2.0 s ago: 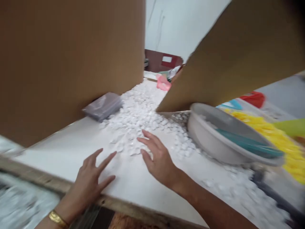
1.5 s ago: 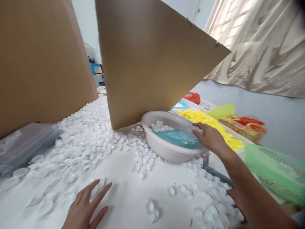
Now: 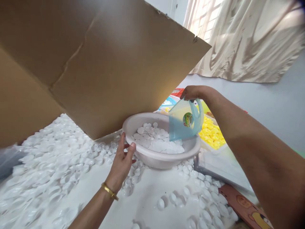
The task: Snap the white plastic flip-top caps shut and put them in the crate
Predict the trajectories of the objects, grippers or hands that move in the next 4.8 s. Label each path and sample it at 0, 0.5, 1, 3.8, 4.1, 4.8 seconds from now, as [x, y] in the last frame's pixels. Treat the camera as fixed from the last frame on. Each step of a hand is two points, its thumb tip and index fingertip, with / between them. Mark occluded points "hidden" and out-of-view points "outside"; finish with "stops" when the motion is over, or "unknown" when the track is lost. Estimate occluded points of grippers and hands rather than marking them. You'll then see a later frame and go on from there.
pale plastic basin: [161, 142] [160, 142] [159, 142] [159, 161] stops
translucent blue scoop: hidden [189, 125] [167, 118] stops
handful of white plastic discs: hidden hidden hidden hidden [153, 141] [148, 206]
left hand: [134, 142]/[123, 134] [133, 144]/[123, 135] [134, 146]/[124, 136] [147, 137]/[146, 130] [153, 140]/[150, 131] [146, 209]/[145, 187]

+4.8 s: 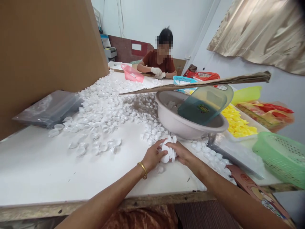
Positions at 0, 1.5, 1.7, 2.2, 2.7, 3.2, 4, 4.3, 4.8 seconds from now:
brown cardboard sheet: [200, 84] outside [156, 5] [158, 11] [130, 66] stops
pale plastic basin: [190, 117] [183, 106] [183, 106] [181, 104] [174, 111] stops
handful of white plastic discs: [168, 149] [151, 151] stops
small white plastic cap: hidden hidden hidden hidden hidden hidden [125, 170] [123, 163] [121, 168]
left hand: [166, 151]/[165, 140] [112, 25]/[113, 32] [105, 37]/[108, 42] [121, 67]/[117, 56] [115, 139]/[116, 137] [111, 158]/[109, 145] [112, 164]/[119, 162] [113, 168]/[120, 155] [106, 153]/[104, 150]
right hand: [164, 144]/[161, 143] [181, 115]/[180, 112] [181, 115]/[179, 111] [176, 114]/[176, 106] [164, 146]/[159, 144] [124, 152]/[118, 142] [126, 162]/[124, 163] [124, 163]/[121, 163] [116, 149]/[106, 146]

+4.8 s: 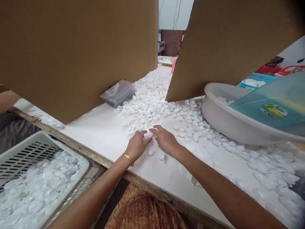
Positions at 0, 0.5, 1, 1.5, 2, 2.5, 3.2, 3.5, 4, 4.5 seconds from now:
left hand: [150, 138]/[148, 135] [138, 144]/[138, 144] [153, 141]/[153, 143] [143, 130]/[143, 129] [140, 130]/[141, 133] [135, 131]/[135, 132] [130, 141]/[132, 136] [128, 124]/[128, 119] [135, 130]/[134, 131] [143, 125]/[142, 125]
right hand: [158, 138]/[151, 132] [163, 142]/[163, 145] [164, 139]/[166, 139] [158, 135]/[157, 136] [153, 124]/[150, 119] [153, 127]/[150, 122] [154, 132]/[151, 129] [143, 129]/[140, 126] [154, 127]/[150, 127] [155, 127]/[152, 128]

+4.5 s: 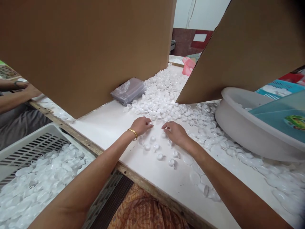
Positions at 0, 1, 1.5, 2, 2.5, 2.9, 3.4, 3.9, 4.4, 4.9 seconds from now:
round white plastic cap: hidden hidden [157, 125] [140, 132] [139, 132] [140, 132] [138, 132] [137, 133] [136, 133] hidden
left hand: [153, 125]/[151, 125] [189, 146]/[188, 144] [161, 126]/[160, 125] [140, 131]/[140, 129] [140, 132]/[138, 130] [140, 132]/[139, 130] [139, 129]/[137, 125] [142, 120]/[145, 117] [137, 117]/[137, 117] [150, 134]/[150, 131]
right hand: [166, 130]/[163, 130] [205, 146]/[201, 142] [190, 146]/[184, 143] [149, 139]/[146, 134] [138, 136]/[142, 133] [136, 135]/[141, 132] [143, 138]/[139, 134] [144, 138]/[140, 135] [150, 141]/[147, 133] [197, 156]/[195, 150]

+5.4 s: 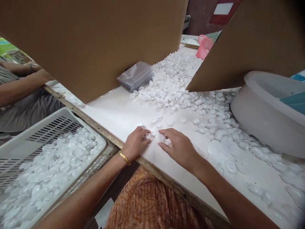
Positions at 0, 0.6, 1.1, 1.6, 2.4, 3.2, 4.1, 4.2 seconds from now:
round white plastic cap: [161, 137] [156, 135] [147, 136] [149, 137] [150, 138] [152, 140] [137, 132] [157, 141]
left hand: [149, 139]/[150, 133] [138, 125]/[141, 122] [143, 134]/[144, 134] [147, 135]/[145, 136] [149, 136]/[148, 135] [157, 121]/[158, 116] [140, 114]/[141, 112] [139, 113]/[140, 112]
right hand: [162, 142]/[160, 132] [154, 139]/[153, 131] [145, 141]/[145, 135] [151, 142]/[149, 134] [154, 143]/[151, 137] [156, 143]/[153, 141] [196, 152]/[195, 144] [197, 152]/[196, 146]

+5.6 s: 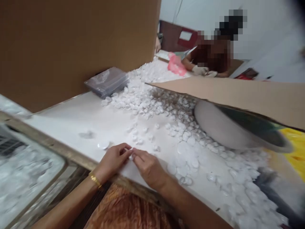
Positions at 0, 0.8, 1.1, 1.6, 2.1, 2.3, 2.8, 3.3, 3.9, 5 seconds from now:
brown cardboard sheet: [243, 99] [263, 91] outside hidden outside outside outside outside outside outside
pale plastic basin: [238, 128] [238, 128] [253, 120] [249, 125] [247, 125] [247, 121] [248, 124] [254, 127] [249, 121] [240, 113]
left hand: [135, 149]/[134, 152] [194, 97]/[206, 79] [232, 52]/[231, 55] outside [195, 17]/[191, 12] [211, 20]/[206, 20] [213, 31]/[210, 28] [215, 21]/[210, 15] [207, 12]/[207, 5] [168, 47]/[165, 41]
right hand: [137, 161]/[131, 157] [291, 126]/outside [238, 132]/[249, 123] [245, 137]/[245, 135] [243, 135]/[243, 134] [242, 133]/[242, 132] [248, 138]/[248, 138] [255, 145]/[256, 144] [246, 139]/[247, 137] [223, 123]/[226, 116]

